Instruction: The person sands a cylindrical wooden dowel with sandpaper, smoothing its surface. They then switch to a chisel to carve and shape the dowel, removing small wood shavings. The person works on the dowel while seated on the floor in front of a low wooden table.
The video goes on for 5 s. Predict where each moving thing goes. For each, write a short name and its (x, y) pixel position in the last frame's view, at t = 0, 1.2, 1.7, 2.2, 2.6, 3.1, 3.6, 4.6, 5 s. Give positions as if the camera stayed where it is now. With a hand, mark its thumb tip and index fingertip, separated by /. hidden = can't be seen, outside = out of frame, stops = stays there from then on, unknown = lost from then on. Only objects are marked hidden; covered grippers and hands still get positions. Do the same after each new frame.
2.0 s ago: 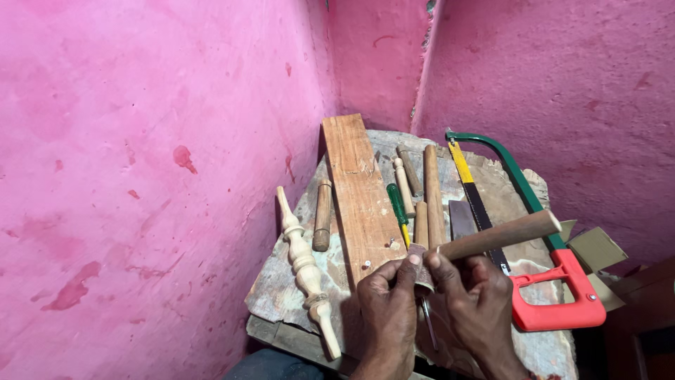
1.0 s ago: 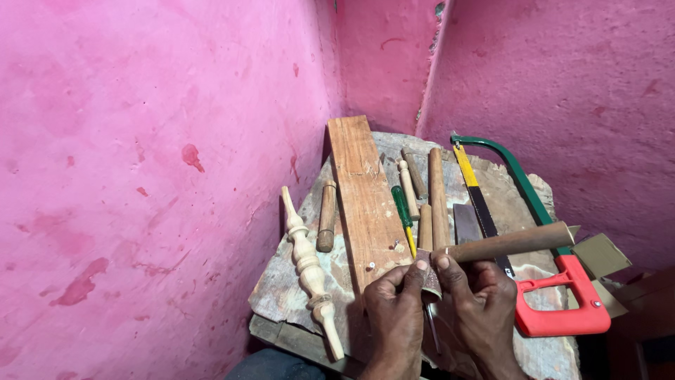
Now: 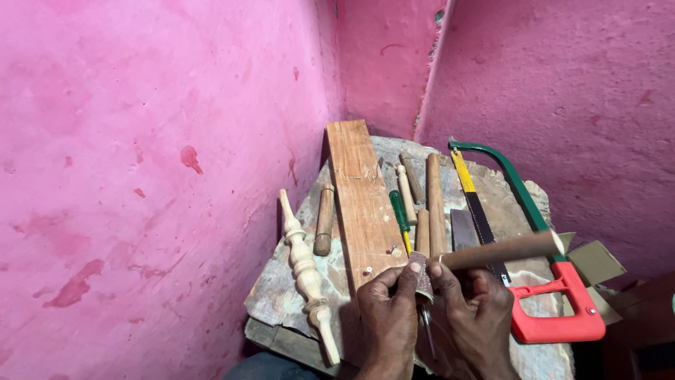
brown wooden dowel with a groove near one end: (496, 253) (500, 250) (493, 243) (480, 241) (479, 241) (479, 248) (485, 246) (456, 246) (482, 249)
small folded piece of reddish-brown sandpaper: (422, 277) (424, 275) (425, 275) (388, 252) (396, 255) (394, 259) (403, 266) (392, 257) (412, 269)
left hand: (418, 258)/(426, 264) (416, 266)/(426, 273) (420, 261)/(430, 269) (372, 237)/(391, 239) (399, 247)/(380, 242) (395, 251)/(389, 225) (401, 253)/(415, 244) (396, 253)/(396, 238) (409, 258)/(403, 231)
right hand: (438, 269)/(440, 267) (442, 264)/(437, 266) (441, 262)/(435, 265) (451, 274)/(440, 274) (447, 271)/(437, 263) (462, 259)/(453, 258) (461, 264)/(456, 251) (443, 274)/(435, 255) (485, 253)/(471, 254)

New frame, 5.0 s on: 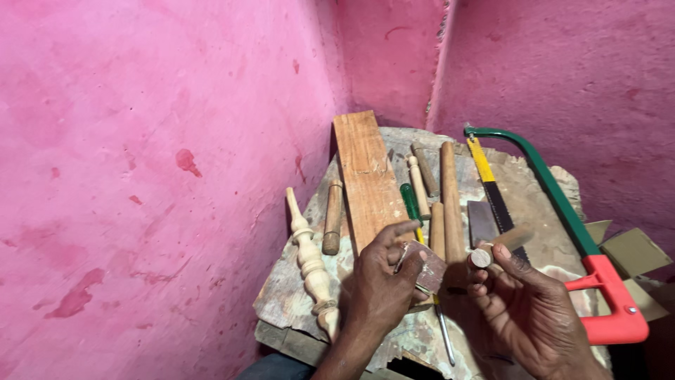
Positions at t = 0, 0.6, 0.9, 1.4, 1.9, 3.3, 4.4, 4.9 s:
brown wooden dowel with a groove near one end: (502, 245) (491, 246) (488, 251) (483, 252) (477, 248) (487, 253) (512, 245) (512, 255)
small folded piece of reddish-brown sandpaper: (425, 267) (425, 267) (421, 264) (421, 265) (418, 252) (439, 263) (437, 259) (431, 258)
left hand: (421, 256)/(415, 226) (422, 253)/(434, 246) (459, 269)/(442, 254) (462, 267)/(449, 258) (423, 239)/(421, 232) (464, 272)/(454, 220) (432, 258)/(421, 268) (431, 245)/(440, 253)
right hand: (506, 249)/(489, 249) (500, 253)/(477, 251) (489, 255)/(472, 261) (483, 259)/(463, 263) (484, 279)/(467, 273) (499, 246)/(478, 252) (492, 245)/(484, 254) (454, 274)/(459, 248)

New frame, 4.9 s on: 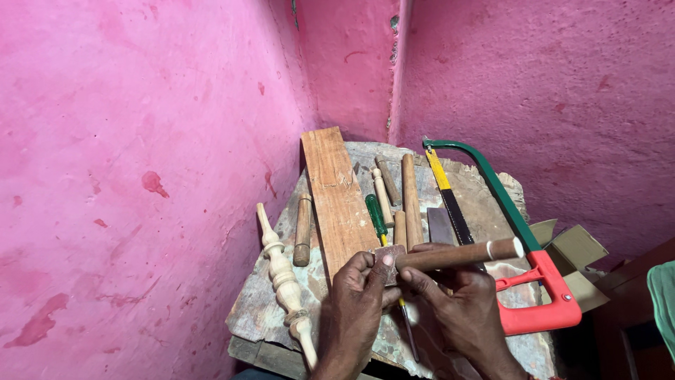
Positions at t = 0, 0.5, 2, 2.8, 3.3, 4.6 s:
brown wooden dowel with a groove near one end: (459, 255) (433, 276) (441, 268) (441, 272) (464, 267) (473, 264)
small folded piece of reddish-brown sandpaper: (389, 264) (388, 260) (391, 261) (391, 262) (393, 278) (401, 262)
left hand: (387, 252)/(398, 259) (378, 266)/(388, 267) (383, 267)/(395, 264) (384, 266)/(394, 270) (380, 266)/(392, 268) (385, 258)/(400, 255)
right hand: (410, 276)/(415, 253) (388, 289)/(394, 270) (396, 282)/(403, 270) (399, 284)/(411, 264) (411, 282)/(416, 267) (416, 276)/(420, 257)

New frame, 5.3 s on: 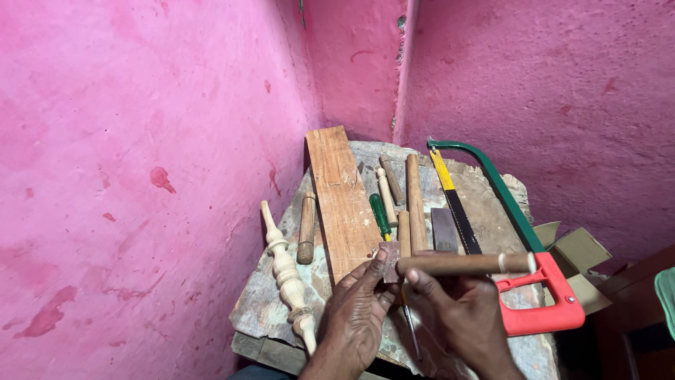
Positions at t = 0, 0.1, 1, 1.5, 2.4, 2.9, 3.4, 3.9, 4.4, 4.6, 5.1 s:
brown wooden dowel with a groove near one end: (466, 265) (461, 269) (470, 253) (464, 252) (452, 272) (456, 267) (458, 263) (462, 258) (462, 254) (454, 261) (452, 269)
small folded piece of reddish-brown sandpaper: (391, 262) (391, 262) (402, 274) (395, 277) (386, 271) (390, 270) (391, 276) (393, 276) (395, 279) (390, 268) (393, 266)
left hand: (381, 255)/(385, 259) (380, 256)/(389, 258) (399, 268)/(404, 274) (395, 269)/(399, 280) (383, 263)/(387, 278) (385, 264)/(383, 281) (390, 259)/(393, 279) (389, 267)/(394, 287) (394, 265)/(395, 276) (388, 264)/(391, 273) (384, 259)/(397, 274)
right hand: (416, 280)/(418, 265) (410, 282)/(414, 268) (417, 269)/(418, 260) (410, 268)/(418, 263) (401, 286)/(407, 269) (405, 284)/(410, 272) (406, 279)/(416, 275) (408, 275)/(418, 270) (412, 272)/(415, 264) (406, 281)/(412, 268) (396, 280)/(400, 269)

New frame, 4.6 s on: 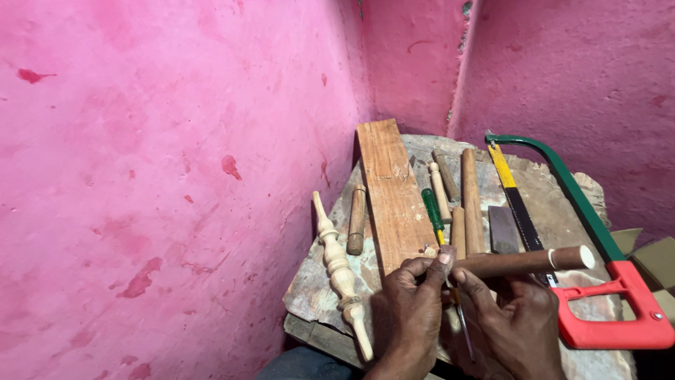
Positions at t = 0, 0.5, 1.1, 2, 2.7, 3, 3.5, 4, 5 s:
small folded piece of reddish-brown sandpaper: (448, 265) (452, 263) (449, 259) (453, 261) (452, 268) (451, 272) (447, 279) stops
left hand: (446, 261)/(448, 270) (442, 255)/(455, 272) (450, 258)/(460, 262) (458, 261)/(464, 266) (457, 262)/(450, 247) (458, 266)/(463, 266) (470, 283)/(469, 268) (478, 287)/(468, 271) (470, 287)/(459, 266)
right hand: (465, 279)/(471, 267) (455, 278)/(459, 267) (465, 276)/(465, 270) (477, 272)/(486, 252) (478, 271)/(485, 252) (475, 271)/(481, 255) (478, 269)/(485, 256) (477, 269)/(481, 257) (478, 268)/(478, 257)

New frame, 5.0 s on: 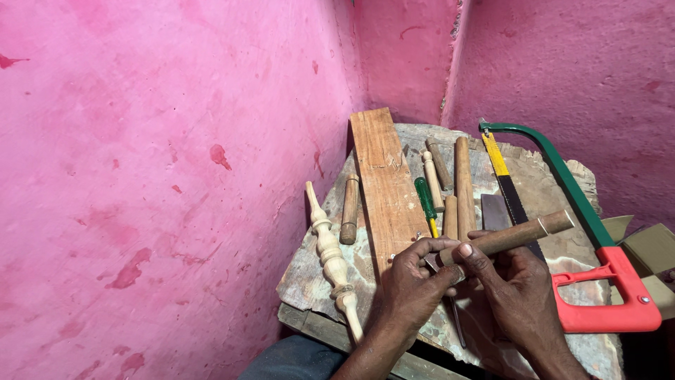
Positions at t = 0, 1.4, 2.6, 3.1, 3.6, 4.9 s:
brown wooden dowel with a groove near one end: (506, 240) (503, 241) (508, 240) (506, 250) (507, 253) (507, 257)
small folded piece of reddish-brown sandpaper: (435, 263) (430, 260) (433, 259) (436, 245) stops
left hand: (461, 271)/(451, 250) (459, 266)/(452, 242) (453, 273)/(446, 243) (429, 250)/(434, 239) (427, 255)/(421, 247) (431, 248)/(440, 253)
right hand: (469, 252)/(469, 241) (465, 252)/(466, 246) (469, 253)/(469, 248) (464, 262)/(464, 253) (462, 265)/(462, 258) (458, 260)/(460, 249)

